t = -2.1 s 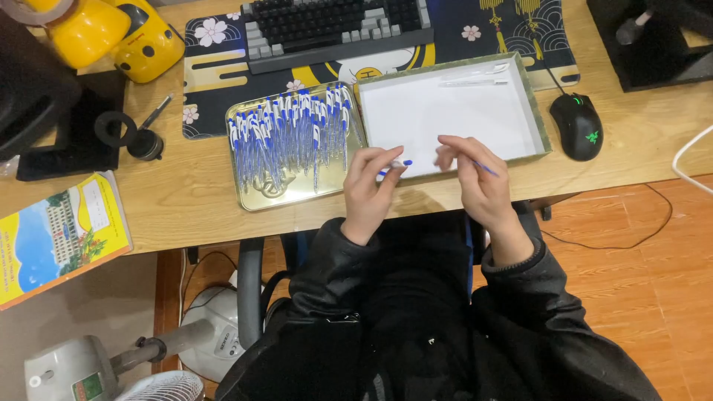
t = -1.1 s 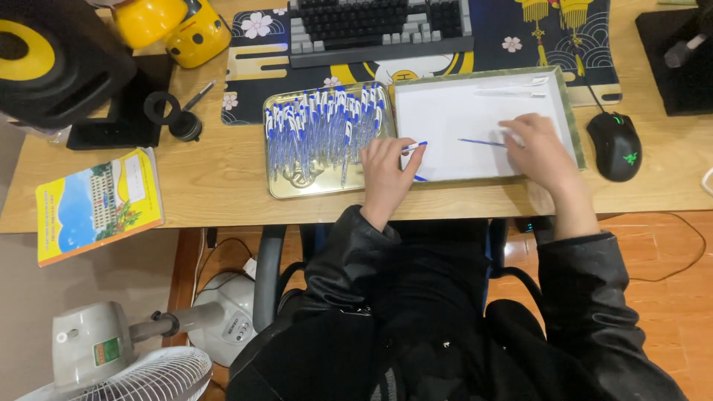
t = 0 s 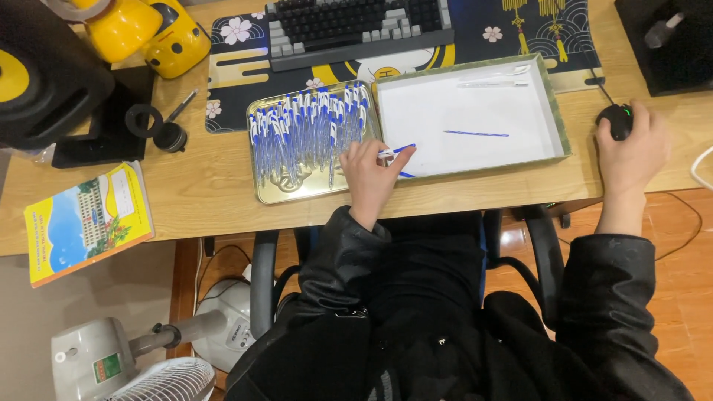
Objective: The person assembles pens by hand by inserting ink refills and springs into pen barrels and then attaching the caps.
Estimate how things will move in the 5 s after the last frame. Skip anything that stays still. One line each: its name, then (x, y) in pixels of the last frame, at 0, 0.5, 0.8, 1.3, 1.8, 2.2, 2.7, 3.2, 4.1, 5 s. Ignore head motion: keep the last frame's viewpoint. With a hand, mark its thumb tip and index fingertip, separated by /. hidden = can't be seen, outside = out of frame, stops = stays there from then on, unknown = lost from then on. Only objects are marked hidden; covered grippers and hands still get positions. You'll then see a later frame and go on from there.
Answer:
black computer mouse: (616, 126) (617, 125) (599, 129) (591, 133) (622, 127) (609, 128) (587, 134) (584, 136) (591, 135) (591, 135)
blue pen plunger cap: (405, 147) (405, 145) (401, 135) (403, 139) (404, 141) (412, 143) (402, 145) (404, 144) (425, 159) (394, 167)
clear pen barrel with white clip: (387, 154) (388, 156) (388, 149) (390, 153) (389, 152) (389, 153) (390, 155) (393, 157) (399, 162) hidden
left hand: (414, 152)/(388, 165) (408, 151)/(395, 165) (398, 148)/(398, 138) (401, 150)/(400, 142) (404, 150)/(401, 141) (409, 151)/(409, 143) (405, 153)/(401, 145) (403, 153)/(401, 144) (421, 165)/(420, 148) (388, 144)/(389, 136)
right hand: (608, 122)/(631, 103) (607, 122)/(632, 103) (593, 124)/(608, 106) (587, 127)/(596, 110) (609, 121)/(635, 111) (596, 124)/(615, 109) (582, 130)/(594, 111) (581, 130)/(595, 110) unknown

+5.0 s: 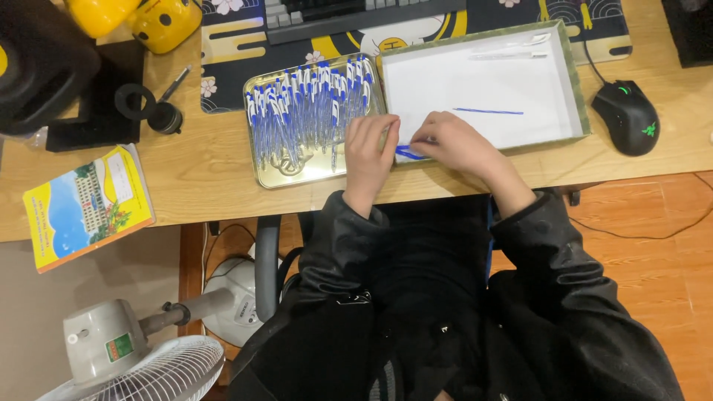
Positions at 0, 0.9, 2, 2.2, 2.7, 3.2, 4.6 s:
black computer mouse: (627, 116) (627, 116) (627, 116) (627, 116) (620, 112) (613, 108) (629, 123)
blue ink refill: (488, 111) (488, 111) (474, 106) (477, 96) (481, 106) (481, 106) (473, 98)
clear pen barrel with white clip: hidden (428, 102) (506, 57) stops
left hand: (398, 124)/(399, 115) (407, 127)/(405, 123) (414, 130)/(411, 127) stops
right hand: (415, 146)/(415, 143) (407, 118)/(405, 110) (485, 112)/(482, 111) (497, 104)/(491, 101) (578, 54)/(586, 42) (602, 111)/(623, 82) (487, 107)/(481, 93)

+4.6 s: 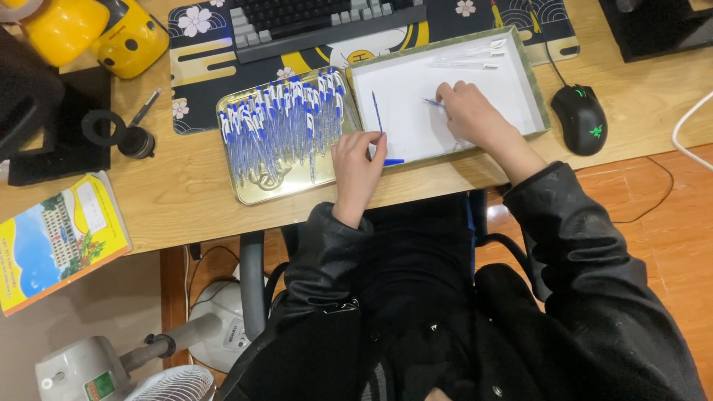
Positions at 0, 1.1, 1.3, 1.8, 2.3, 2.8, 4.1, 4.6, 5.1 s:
blue ink refill: (438, 105) (561, 91) (508, 79) (368, 88) (472, 108) (458, 117) stops
blue ink refill: (378, 113) (358, 116) (364, 113) (356, 104) (471, 109) hidden (450, 138) stops
right hand: (452, 112)/(445, 100) (549, 99)/(564, 76) (510, 92)/(502, 70) (388, 101)/(384, 102) (492, 107)/(488, 110) (459, 146)/(458, 144) (450, 153)/(452, 150) (435, 129)/(439, 132) (359, 85)/(369, 93)

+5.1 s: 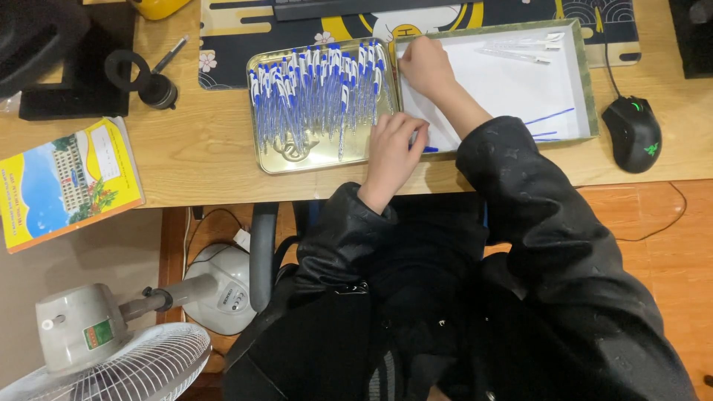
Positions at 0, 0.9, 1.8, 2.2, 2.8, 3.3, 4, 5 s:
blue ink refill: (541, 135) (541, 135) (567, 116) (593, 80) (501, 160) (490, 166) (524, 140) (538, 143)
blue pen plunger cap: (414, 137) (423, 149) stops
clear pen barrel with white clip: hidden hidden (349, 78) (420, 130) (444, 147) (436, 142) (435, 140) (436, 133)
blue pen plunger cap: hidden hidden hidden (390, 100) (406, 140) (403, 139) (397, 134) (385, 116)
left hand: (424, 130)/(426, 126) (396, 113)/(396, 103) (350, 96)/(344, 69) (417, 121)/(404, 87) (425, 142)/(430, 133) (423, 138)/(428, 129) (419, 136)/(420, 126) (399, 119)/(403, 108)
right hand: (403, 62)/(414, 73) (409, 60)/(400, 53) (552, 127)/(551, 128) (539, 98)/(542, 83) (462, 152)/(472, 153) (451, 150)/(452, 148) (479, 141)/(477, 136) (494, 133)/(484, 127)

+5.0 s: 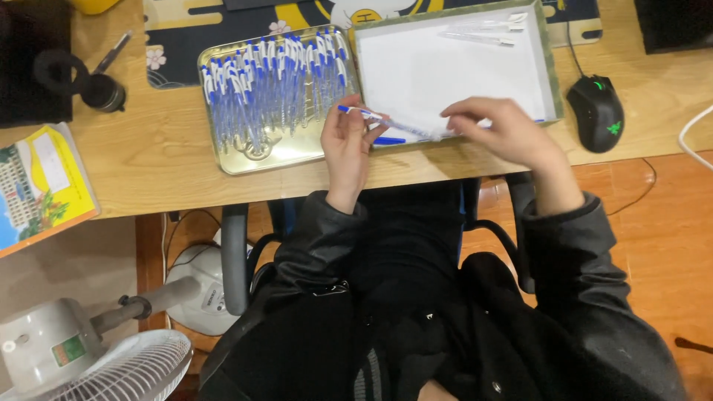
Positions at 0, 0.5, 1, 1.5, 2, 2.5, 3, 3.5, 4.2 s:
clear pen barrel with white clip: (396, 125) (404, 96) (436, 49) (478, 34) (479, 52) stops
blue ink refill: hidden hidden (404, 89) (383, 71) (380, 70) (369, 76) hidden hidden (470, 95)
blue pen plunger cap: (343, 109) (357, 126) (385, 113) (365, 109) (361, 107) (349, 115) (342, 109) (343, 110) (403, 133)
left hand: (357, 112)/(361, 99) (370, 120)/(370, 111) (382, 126)/(387, 110) (363, 122)/(368, 104) (361, 122)/(359, 104) (353, 124)/(356, 113) (348, 119)/(343, 111) (350, 120)/(343, 111) (403, 140)/(403, 130)
right hand: (455, 121)/(446, 116) (405, 110)/(401, 94) (455, 19)/(471, 4) (487, 29)/(485, 23) (387, 38)/(405, 77) (369, 60)/(363, 71) (389, 51)/(387, 70) (377, 41)/(367, 38) (484, 95)/(479, 97)

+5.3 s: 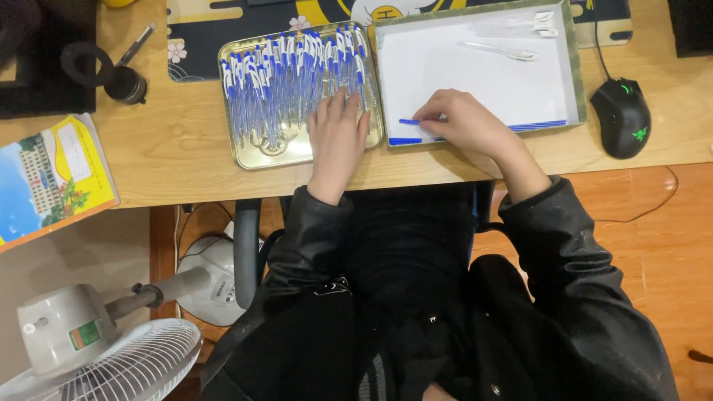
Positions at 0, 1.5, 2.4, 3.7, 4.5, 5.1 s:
blue pen plunger cap: (410, 121) (410, 138) stops
blue and white pen: hidden (336, 49) (344, 69) (405, 121) (400, 120) (382, 117)
left hand: (366, 113)/(357, 97) (339, 63)/(346, 50) (329, 56)/(332, 52) (396, 121)/(399, 103) (394, 118)/(394, 104) (368, 106)/(368, 94)
right hand: (423, 126)/(417, 117) (530, 114)/(523, 121) (530, 114)/(525, 107) (421, 127)/(415, 123) (408, 132)/(401, 127) (554, 109)/(533, 107)

